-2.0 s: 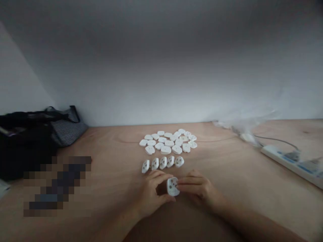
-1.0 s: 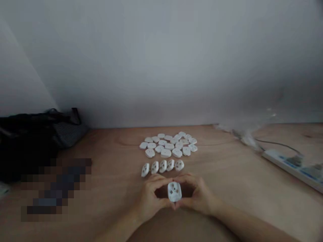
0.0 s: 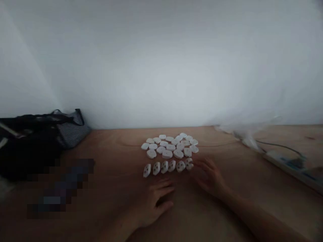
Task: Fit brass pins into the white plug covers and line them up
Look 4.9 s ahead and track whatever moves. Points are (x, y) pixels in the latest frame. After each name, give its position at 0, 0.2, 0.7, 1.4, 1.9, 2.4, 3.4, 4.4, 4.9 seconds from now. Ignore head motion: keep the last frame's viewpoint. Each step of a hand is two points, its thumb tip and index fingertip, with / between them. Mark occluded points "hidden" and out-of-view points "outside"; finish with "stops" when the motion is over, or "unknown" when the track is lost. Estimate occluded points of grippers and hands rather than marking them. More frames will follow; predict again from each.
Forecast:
white plug cover: (147, 171) (147, 171) (147, 171) (141, 171) (135, 180) (175, 188) hidden (151, 174) (151, 174)
white plug cover: (156, 168) (156, 168) (156, 168) (156, 168) (156, 168) (156, 168) (159, 169) (159, 176) (166, 188)
left hand: (172, 204)/(177, 188) (170, 205)/(176, 188) (165, 191)/(168, 184) (145, 174)/(148, 165) (143, 182)/(147, 177) (174, 177)/(175, 175) (164, 176)/(161, 164) (163, 183)/(164, 167) (169, 198)/(166, 179)
right hand: (193, 176)/(190, 163) (189, 212)/(178, 186) (188, 212)/(176, 188) (188, 212)/(177, 188) (189, 212)/(177, 188) (178, 203)/(173, 177) (180, 198)/(178, 179) (187, 195)/(183, 190) (187, 194)/(183, 191)

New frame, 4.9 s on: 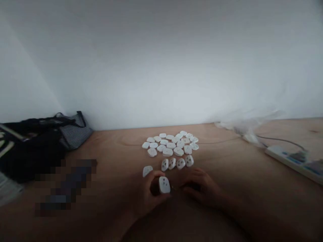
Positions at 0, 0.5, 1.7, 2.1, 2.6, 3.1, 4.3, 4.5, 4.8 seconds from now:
white plug cover: (165, 185) (160, 182) (156, 168) stops
white plug cover: (165, 165) (165, 165) (165, 165) (165, 164) (166, 181) (168, 188) (164, 165) stops
left hand: (168, 194)/(165, 176) (165, 189)/(162, 176) (162, 176)/(161, 161) (167, 175)/(167, 156) (167, 188)/(167, 174) (170, 198)/(169, 185) (168, 173)/(167, 161) (167, 174)/(168, 161) (172, 173)/(176, 154)

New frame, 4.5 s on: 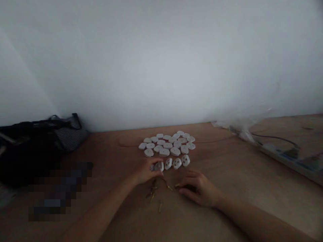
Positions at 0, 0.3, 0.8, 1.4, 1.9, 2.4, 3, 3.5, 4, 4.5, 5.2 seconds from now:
white plug cover: (169, 163) (169, 162) (168, 175) (173, 186) (171, 184) (170, 167) stops
white plug cover: (177, 163) (177, 163) (177, 163) (177, 163) (177, 163) (177, 163) (177, 163) (177, 161) (186, 181) (183, 184) (179, 188)
left hand: (163, 175)/(164, 162) (168, 174)/(172, 155) (173, 182)/(174, 169) (176, 195)/(175, 185) (172, 193)/(171, 176) (169, 174)/(172, 162) (163, 210)/(165, 191) (163, 205)/(174, 194) (162, 198)/(170, 186) (161, 198)/(168, 185) (166, 189)/(168, 184)
right hand: (182, 192)/(178, 190) (181, 192)/(178, 190) (184, 176)/(185, 181) (186, 174)/(188, 180) (184, 177)/(187, 182) (184, 179)/(187, 184) (181, 173)/(176, 159) (178, 167)/(175, 156) (188, 190)/(177, 173) (185, 196)/(180, 177) (181, 205)/(175, 173)

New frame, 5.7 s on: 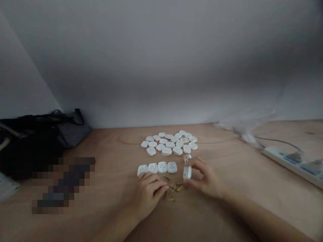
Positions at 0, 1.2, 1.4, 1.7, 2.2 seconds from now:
white plug cover: (187, 159) (193, 162) (196, 169) (192, 177) (188, 182)
white plug cover: (187, 173) (181, 166) stops
left hand: (168, 185)/(169, 187) (169, 206)/(174, 203) (171, 209)/(177, 204) (177, 205)/(184, 197) (172, 199)/(176, 199)
right hand: (187, 181)/(184, 168) (191, 168)/(192, 158) (194, 176)/(195, 166) (190, 187)/(187, 171) (190, 193)/(187, 177)

